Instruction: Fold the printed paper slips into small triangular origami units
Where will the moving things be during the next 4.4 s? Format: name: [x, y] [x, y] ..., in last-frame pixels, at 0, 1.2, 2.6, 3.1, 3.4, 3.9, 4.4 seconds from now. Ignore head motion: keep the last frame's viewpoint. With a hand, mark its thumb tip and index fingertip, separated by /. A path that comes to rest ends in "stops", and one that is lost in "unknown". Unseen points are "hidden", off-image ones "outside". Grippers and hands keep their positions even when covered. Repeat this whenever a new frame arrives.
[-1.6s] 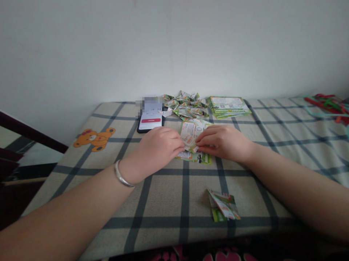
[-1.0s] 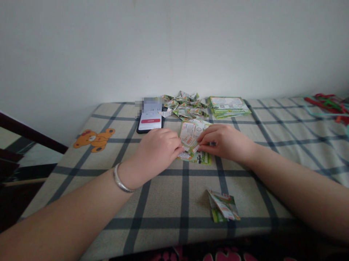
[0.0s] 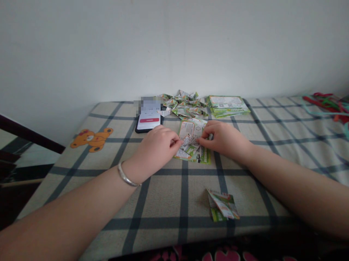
left hand: [181, 141]/[175, 148] [181, 141]/[174, 148] [184, 146]/[183, 146] [182, 146]/[184, 146] [181, 148]/[186, 145] [177, 148]/[185, 146] [176, 149]/[182, 147]
right hand: [198, 140]/[205, 144] [198, 140]/[198, 142] [195, 143]/[193, 144] [196, 143]/[190, 144] [196, 143]/[190, 144] [200, 144]/[193, 146] [204, 143]/[200, 147]

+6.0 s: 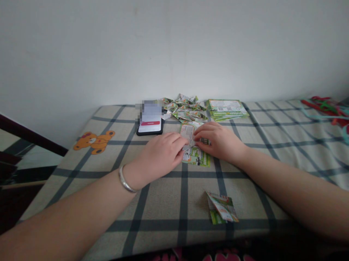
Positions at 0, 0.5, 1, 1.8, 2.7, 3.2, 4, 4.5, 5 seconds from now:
green and white printed paper slip: [190, 143] [189, 144] [190, 144] [188, 151] [188, 151] [188, 150] [189, 149] [188, 145] [188, 145]
left hand: [183, 150]/[186, 147] [185, 150]/[186, 142] [183, 143]/[182, 142] [181, 147]/[185, 148] [185, 156]/[181, 154] [181, 153]/[180, 154] [179, 147]/[177, 151] stops
right hand: [197, 143]/[195, 143] [195, 145]/[193, 143] [194, 150]/[195, 145] [198, 149]/[190, 149] [198, 153]/[195, 150] [200, 149]/[194, 147] [199, 146]/[200, 150] [196, 143]/[200, 146] [195, 143]/[198, 143]

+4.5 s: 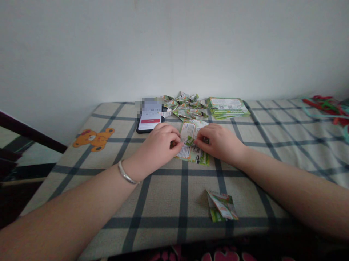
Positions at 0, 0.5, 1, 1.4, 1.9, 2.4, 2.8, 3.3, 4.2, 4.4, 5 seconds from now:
left hand: [182, 144]/[178, 147] [181, 144]/[178, 146] [182, 144]/[178, 146] [182, 143]/[178, 144] [182, 143]/[183, 142] [180, 146]/[188, 146] [180, 149]/[186, 147] [179, 150]/[183, 148] [179, 151]/[182, 150] [178, 151]/[182, 150] [175, 149]/[180, 148]
right hand: [196, 141]/[201, 144] [196, 141]/[199, 141] [197, 145]/[194, 143] [196, 144]/[193, 144] [195, 143]/[192, 142] [195, 143]/[192, 143] [195, 144]/[191, 144] [194, 147]/[194, 150] [196, 147]/[194, 148] [198, 148]/[195, 149] [204, 147]/[200, 149]

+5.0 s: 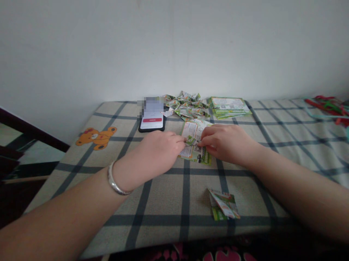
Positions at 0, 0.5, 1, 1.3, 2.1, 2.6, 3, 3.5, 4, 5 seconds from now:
left hand: [178, 148]/[183, 147] [178, 148]/[182, 147] [181, 148]/[181, 148] [184, 146]/[185, 145] [188, 144]/[190, 140] [185, 142]/[188, 139] [187, 139]/[189, 136] [191, 144]/[193, 134] [187, 141]/[191, 133] [184, 144]/[190, 143]
right hand: [206, 145]/[202, 148] [207, 146]/[205, 149] [199, 144]/[200, 145] [199, 143]/[199, 144] [200, 143]/[197, 142] [197, 144]/[195, 145] [196, 143]/[193, 141] [194, 142]/[195, 138] [195, 140]/[192, 137] [197, 142]/[192, 143]

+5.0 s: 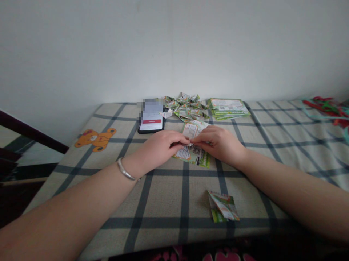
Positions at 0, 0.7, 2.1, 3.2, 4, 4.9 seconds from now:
left hand: [183, 145]/[189, 145] [185, 147]/[190, 149] [186, 146]/[191, 142] [187, 151]/[190, 148] [186, 153]/[190, 153] [184, 152]/[188, 144]
right hand: [195, 144]/[191, 144] [197, 146]/[194, 148] [191, 146]/[192, 142] [195, 144]/[192, 144] [195, 150]/[192, 149] [188, 152]/[192, 143]

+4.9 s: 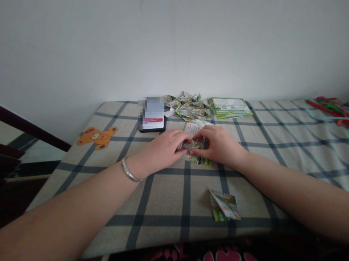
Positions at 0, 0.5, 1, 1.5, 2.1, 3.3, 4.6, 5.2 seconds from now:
green and white printed paper slip: [189, 145] [190, 141] [192, 143] [192, 143] [190, 142] [191, 137] [192, 140] [192, 140]
left hand: [186, 151]/[190, 143] [187, 147]/[191, 138] [189, 144]/[188, 142] [191, 146]/[192, 144] [186, 144]/[185, 145] stops
right hand: [190, 151]/[194, 142] [192, 150]/[191, 138] [192, 148]/[194, 148] [194, 146]/[193, 146] [194, 146]/[195, 147] [194, 141]/[194, 142] [196, 141]/[194, 142] [196, 143]/[193, 143]

